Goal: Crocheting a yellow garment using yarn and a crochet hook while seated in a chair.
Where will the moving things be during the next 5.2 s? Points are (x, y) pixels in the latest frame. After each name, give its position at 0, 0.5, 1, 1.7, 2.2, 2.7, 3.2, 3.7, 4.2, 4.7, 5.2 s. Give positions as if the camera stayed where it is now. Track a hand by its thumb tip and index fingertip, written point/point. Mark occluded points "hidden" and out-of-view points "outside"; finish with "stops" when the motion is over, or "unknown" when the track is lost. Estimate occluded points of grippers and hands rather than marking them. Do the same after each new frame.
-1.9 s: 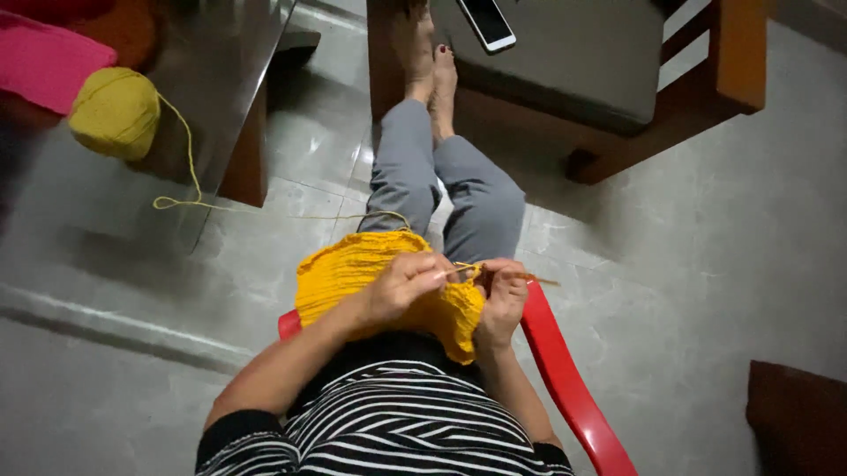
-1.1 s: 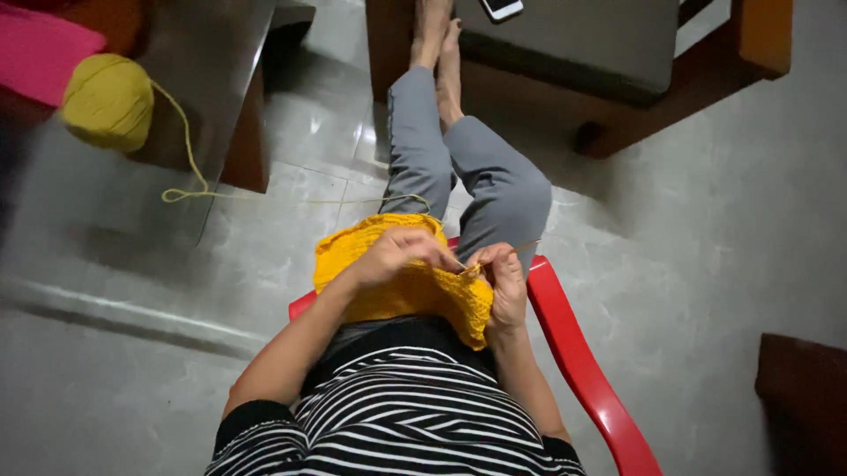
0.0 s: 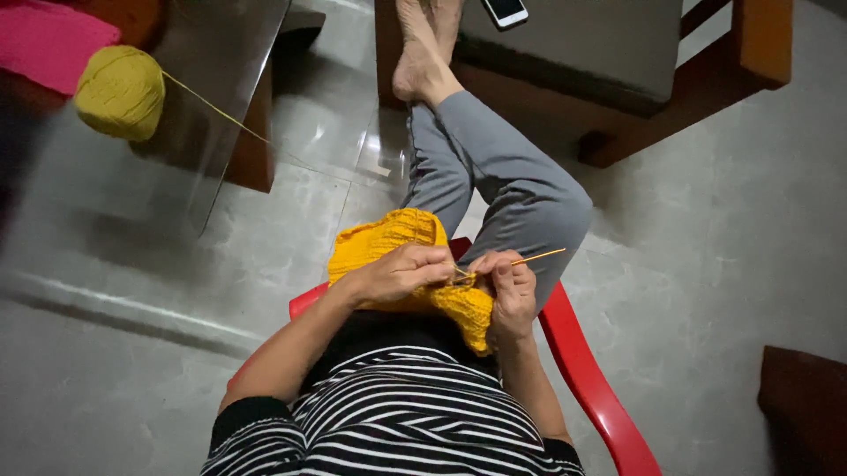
gold crochet hook: (516, 262) (514, 259) (517, 263) (522, 264) (514, 258) (509, 260) (494, 272) (480, 295) (517, 308) (498, 273) (496, 278)
left hand: (450, 267)/(446, 285) (435, 252)/(428, 264) (450, 270)/(449, 242) (473, 302)/(484, 247) (470, 300)/(474, 227) (456, 295)/(469, 227) (448, 284)/(458, 224) (464, 282)/(447, 211) (458, 285)/(459, 221) (465, 292)/(477, 235) (463, 280)/(454, 228)
right hand: (503, 257)/(482, 272) (511, 255)/(492, 270) (513, 259)/(492, 272) (518, 257)/(495, 268) (512, 252)/(492, 264) (507, 255)/(489, 267) (483, 271)/(474, 273) (459, 286)/(465, 279) (495, 296)/(481, 284) (503, 268)/(485, 272) (492, 271)/(484, 265)

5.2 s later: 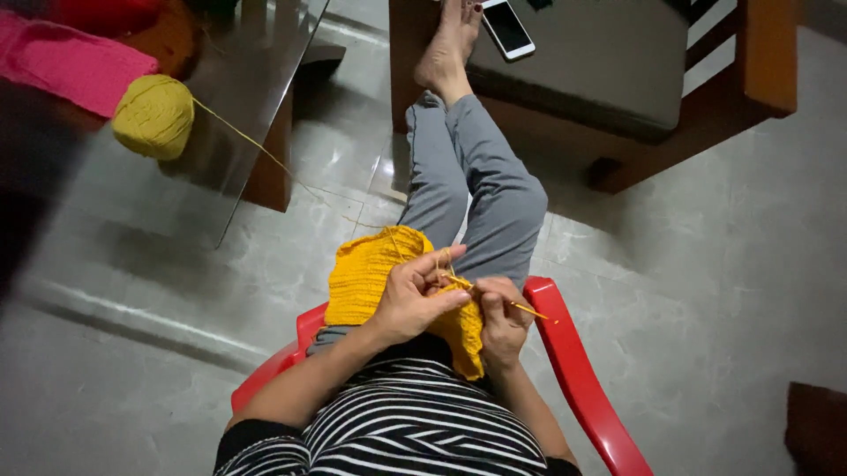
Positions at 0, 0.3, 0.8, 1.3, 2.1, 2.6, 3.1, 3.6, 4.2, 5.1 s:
gold crochet hook: (496, 297) (476, 302) (479, 306) (502, 318) (520, 319) (506, 297) (504, 280) (494, 262) (486, 279) (482, 254)
left hand: (463, 298)/(456, 247) (462, 296)/(458, 244) (461, 298)/(459, 242) (460, 307)/(466, 253) (440, 317)/(470, 286) (467, 305)/(476, 270) (454, 277)/(459, 262) (447, 269)/(450, 255) (438, 271)/(441, 257) (436, 260)/(433, 254)
right hand: (492, 290)/(485, 284) (456, 294)/(464, 292) (460, 298)/(465, 297) (491, 315)/(478, 305) (510, 317)/(492, 315) (500, 292)/(489, 290) (472, 290)/(475, 253) (456, 293)/(452, 292) (482, 289)/(479, 291) (453, 308)/(446, 297)

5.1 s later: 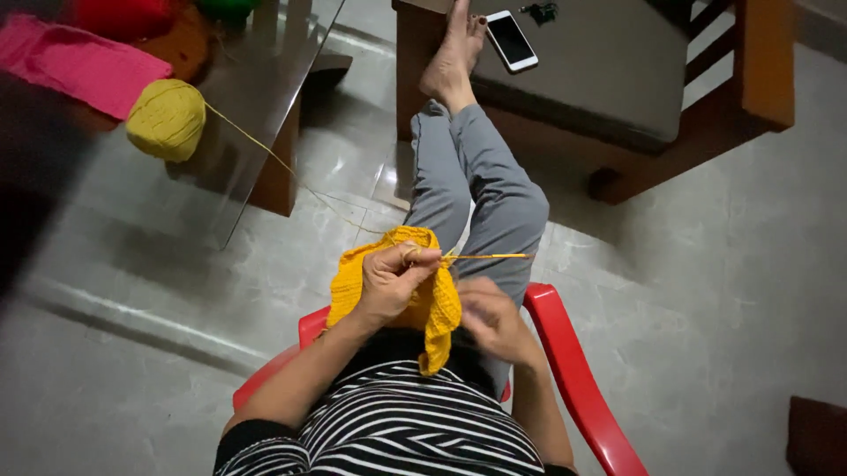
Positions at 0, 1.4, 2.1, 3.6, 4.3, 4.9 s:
gold crochet hook: (486, 257) (487, 286) (491, 305) (482, 325) (484, 321) (511, 320)
left hand: (441, 262)/(438, 256) (453, 287)/(462, 292) (458, 285)/(459, 267) (467, 304)/(461, 259) (466, 304)/(450, 242) (465, 313)/(435, 225)
right hand: (456, 310)/(449, 299) (457, 292)/(453, 293) (465, 300)/(468, 266) (456, 310)/(461, 304) (462, 309)/(465, 303) (498, 318)/(485, 305)

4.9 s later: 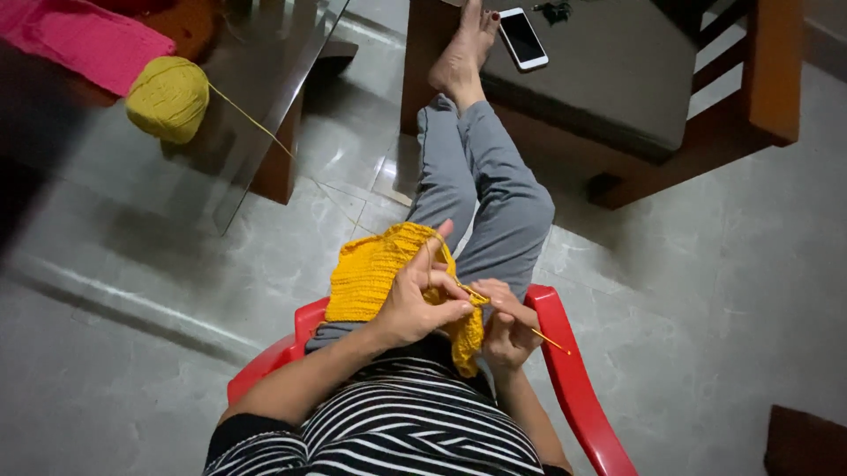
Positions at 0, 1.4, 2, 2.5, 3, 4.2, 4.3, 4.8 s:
yellow crocheted garment: (400, 287) (399, 289) (399, 284) (399, 280) (416, 301) (413, 291) stops
gold crochet hook: (516, 321) (519, 308) (503, 289) (525, 286) (538, 310) (525, 299) (518, 324) (529, 291)
left hand: (471, 312)/(444, 221) (461, 314)/(476, 250) (481, 290)/(477, 255) (491, 290)/(484, 273) (466, 300)/(471, 253) (491, 331)/(475, 223) (486, 310)/(468, 223) (484, 322)/(485, 239)
right hand: (504, 319)/(490, 304) (522, 307)/(503, 307) (492, 280)/(485, 273) (515, 271)/(508, 262) (526, 295)/(516, 284) (518, 292)/(508, 287) (498, 299)/(499, 293) (540, 288)/(517, 289)

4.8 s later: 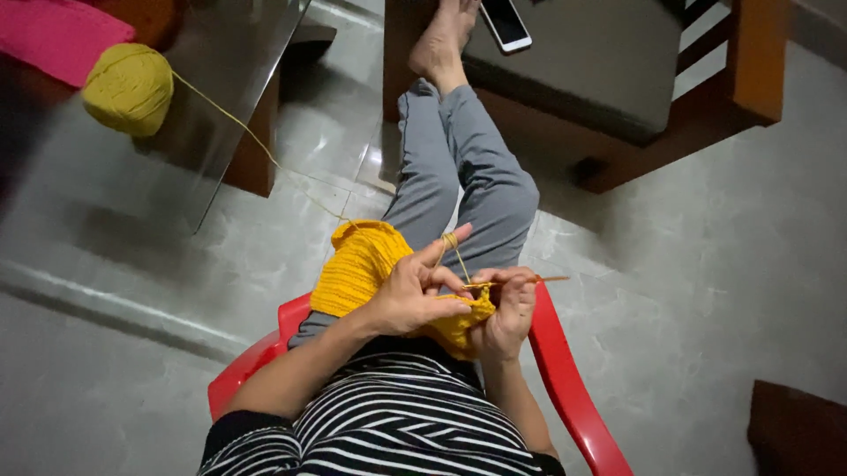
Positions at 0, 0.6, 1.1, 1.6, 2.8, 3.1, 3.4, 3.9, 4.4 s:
gold crochet hook: (513, 282) (521, 290) (478, 327) (504, 330) (507, 304) (500, 313) (489, 303) (516, 309) (519, 297)
left hand: (468, 315)/(467, 230) (451, 304)/(466, 243) (447, 288)/(448, 229) (458, 296)/(459, 239) (443, 276)/(444, 282) (468, 303)/(464, 228) (467, 291)/(465, 235) (460, 293)/(465, 243) (456, 305)/(470, 263)
right hand: (524, 278)/(502, 280) (526, 287)/(504, 291) (460, 302)/(465, 299) (488, 319)/(478, 301) (494, 292)/(487, 285) (479, 296)/(477, 288) (464, 300)/(472, 283) (508, 303)/(494, 294) (519, 295)/(500, 298)

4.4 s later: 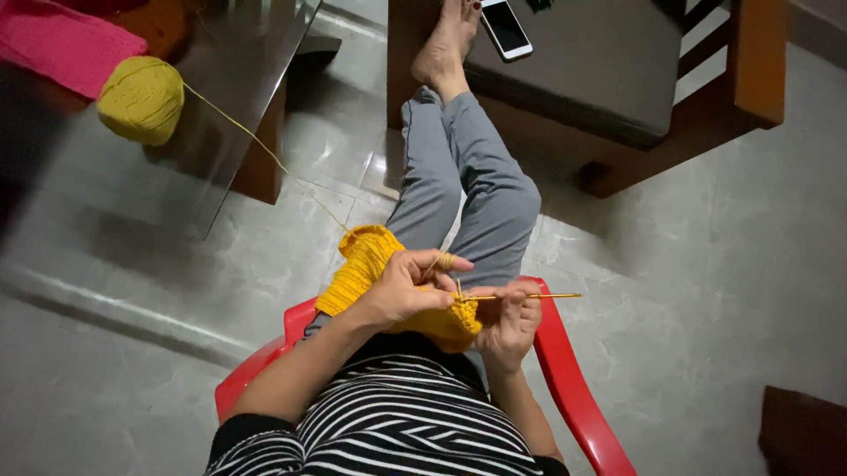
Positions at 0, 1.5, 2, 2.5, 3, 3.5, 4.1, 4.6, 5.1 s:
gold crochet hook: (520, 296) (488, 306) (501, 310) (511, 322) (513, 327) (502, 337) (502, 291) (502, 300) (514, 290)
left hand: (458, 304)/(472, 263) (460, 298)/(459, 237) (461, 294)/(454, 231) (450, 306)/(467, 253) (451, 316)/(470, 264) (431, 319)/(465, 282) (466, 312)/(472, 255) (459, 305)/(462, 240) (452, 295)/(460, 249)
right hand: (520, 294)/(502, 298) (464, 296)/(466, 290) (489, 310)/(480, 294) (496, 321)/(487, 310) (494, 328)/(484, 316) (492, 338)/(479, 330) (491, 282)/(481, 277) (502, 299)/(493, 288) (513, 286)/(498, 286)

